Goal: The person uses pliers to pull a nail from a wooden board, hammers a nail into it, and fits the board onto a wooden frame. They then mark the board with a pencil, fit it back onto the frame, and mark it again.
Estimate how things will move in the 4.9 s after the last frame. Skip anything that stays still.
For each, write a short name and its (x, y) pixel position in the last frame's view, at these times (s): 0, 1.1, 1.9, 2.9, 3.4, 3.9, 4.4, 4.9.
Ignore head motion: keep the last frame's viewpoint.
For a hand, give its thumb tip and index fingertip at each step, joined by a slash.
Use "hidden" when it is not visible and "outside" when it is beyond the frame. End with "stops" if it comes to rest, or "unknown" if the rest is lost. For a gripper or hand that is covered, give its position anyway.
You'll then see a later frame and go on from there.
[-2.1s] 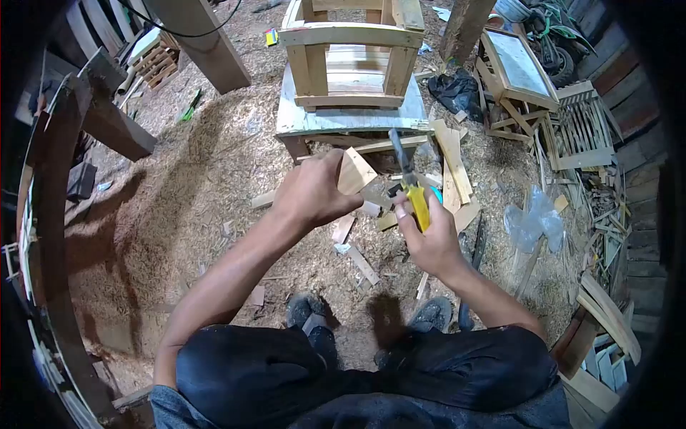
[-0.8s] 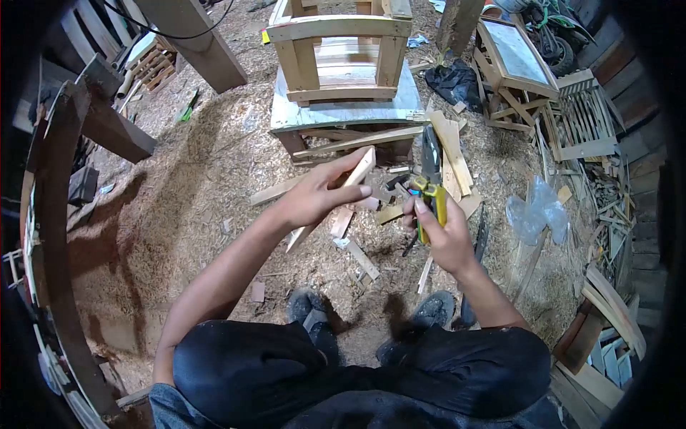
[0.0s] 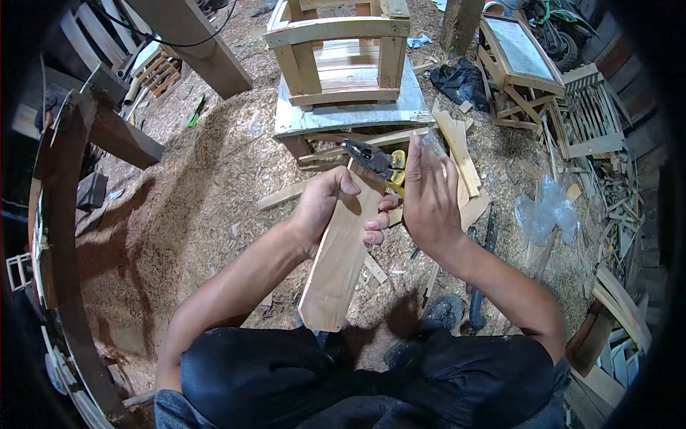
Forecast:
short wooden board: (341, 249) (340, 256) (344, 250) (335, 176) (336, 185) (344, 191) (368, 274) (358, 229)
yellow-green pliers: (386, 167) (379, 164) (409, 196) (429, 192) (425, 186) (421, 192) (412, 229) (395, 252)
left hand: (354, 186)/(393, 185) (354, 187)/(390, 185) (368, 219)/(403, 212) (287, 161)/(312, 158) (287, 162)/(316, 156) (318, 163)/(338, 174) (378, 270)/(378, 268) (360, 239)/(370, 220)
right hand: (410, 183)/(417, 139) (406, 173)/(403, 136) (413, 210)/(413, 187) (420, 213)/(413, 209) (418, 198)/(405, 189) (402, 204)/(403, 192) (406, 244)/(408, 245) (428, 236)/(439, 221)

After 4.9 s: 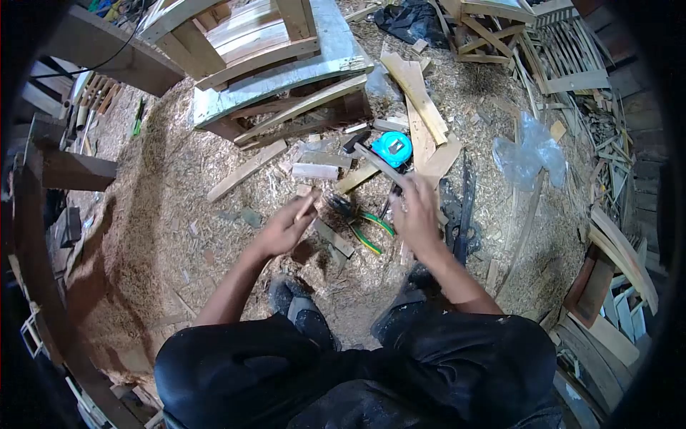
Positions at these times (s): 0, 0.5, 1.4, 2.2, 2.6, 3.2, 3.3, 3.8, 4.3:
short wooden board: (307, 206) (281, 173) (278, 75) (289, 70) stops
wooden-handled hammer: (384, 167) (393, 162) (423, 101) (423, 89) (411, 111) (407, 103) (423, 112) (430, 100) (391, 104)
left hand: (310, 217)/(318, 193) (298, 178)/(279, 166) (357, 84)/(344, 38) (371, 72)/(351, 40) (372, 76)/(348, 44) (371, 68)/(344, 48) (370, 68)/(342, 49) (371, 67)/(342, 49) (361, 68)/(345, 48)
right hand: (388, 201)/(399, 182) (408, 195)/(413, 196) (433, 152)/(421, 156) (429, 151)/(427, 145) (415, 161)/(412, 162) (413, 148)/(414, 148) (418, 153)/(416, 150) (425, 144)/(421, 145) (407, 144)/(412, 140)

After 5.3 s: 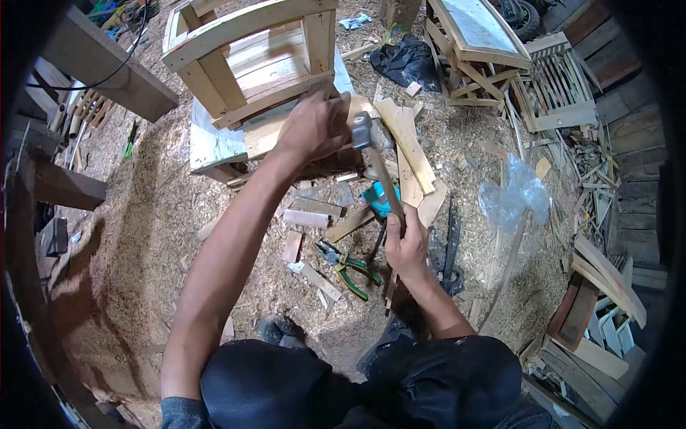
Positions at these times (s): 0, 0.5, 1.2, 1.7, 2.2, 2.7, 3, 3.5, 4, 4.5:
wooden-handled hammer: (382, 175) (397, 169) (404, 158) (391, 167) (404, 175) (394, 177) (412, 180) (408, 173) (400, 168) (396, 168)
right hand: (392, 214)/(395, 204) (397, 214)/(397, 208) (410, 209)/(404, 206) (400, 221)/(405, 199) (398, 228)/(403, 206) (390, 233)/(396, 209) (393, 235)/(392, 215) (400, 221)/(394, 210) (406, 222)/(404, 209) (402, 216)/(402, 201)

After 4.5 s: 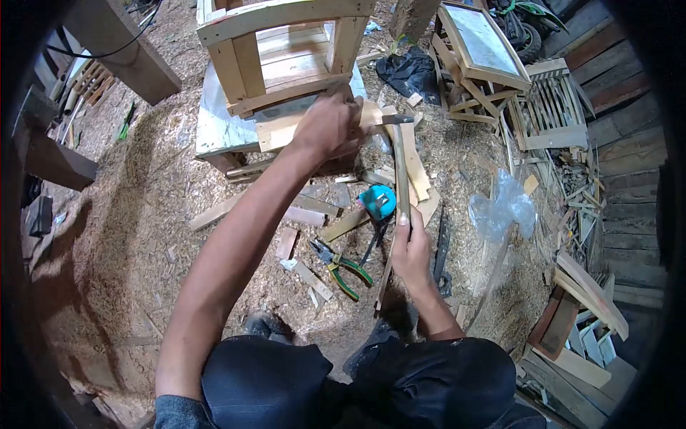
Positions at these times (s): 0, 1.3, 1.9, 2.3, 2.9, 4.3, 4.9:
wooden-handled hammer: (401, 172) (411, 174) (408, 171) (418, 180) (413, 162) (425, 161) (437, 159)
right hand: (404, 217)/(404, 204) (406, 227)/(405, 214) (403, 222)/(402, 212) (405, 230)/(408, 213) (422, 220)/(423, 203) (429, 206)/(421, 196) (433, 210)/(429, 194)

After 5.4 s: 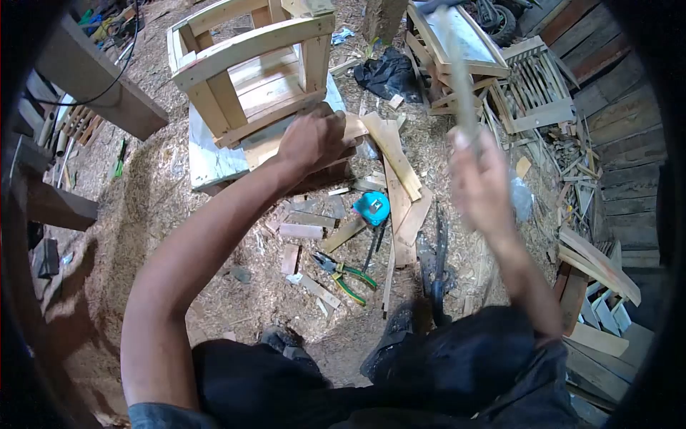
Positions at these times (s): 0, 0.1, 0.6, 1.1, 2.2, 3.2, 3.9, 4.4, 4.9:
wooden-handled hammer: (461, 86) (497, 52) (404, 144) (424, 156) (418, 155) (412, 165) (401, 156) (423, 117) (409, 145)
right hand: (456, 137)/(449, 144) (475, 98)/(468, 107) (393, 212)/(394, 216) (396, 220)/(394, 221) (389, 223)/(393, 222) (386, 221)/(377, 232) (396, 216)/(401, 216) (409, 205)/(418, 200) (404, 223)/(414, 218)

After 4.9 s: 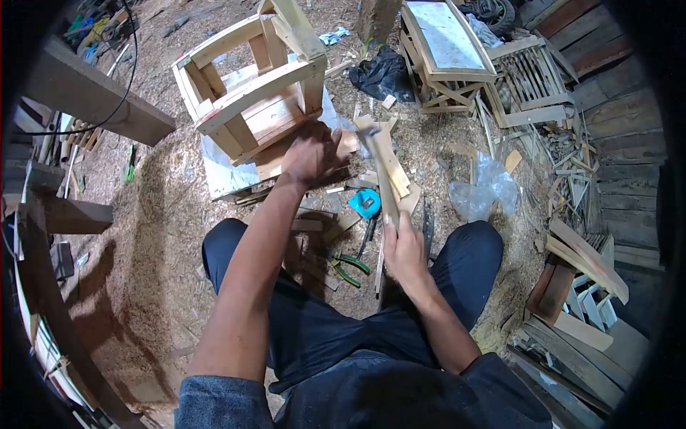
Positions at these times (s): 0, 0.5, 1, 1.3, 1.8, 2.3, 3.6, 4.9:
short wooden board: (281, 161) (281, 159) (282, 158) (348, 163) (325, 249) (310, 273) (287, 306) (280, 296)
yellow-green pliers: (344, 265) (344, 265) (344, 265) (344, 265) (344, 265) (339, 267) (308, 279) (302, 295)
wooden-handled hammer: (384, 179) (376, 184) (412, 177) (401, 195) (395, 212) (379, 216) stops
left hand: (340, 156)/(339, 133) (345, 158)/(338, 131) (344, 156)/(337, 128) (354, 160)/(362, 160) (323, 209)/(335, 219) (287, 239)/(310, 241) (286, 252)/(309, 254) (305, 293)/(318, 264)
right hand: (386, 226)/(395, 222) (390, 223)/(396, 224) (405, 201)/(404, 209) (393, 216)/(394, 214) (390, 227)/(395, 223) (352, 264)/(358, 249) (333, 270)/(325, 255) (321, 308)/(319, 294)

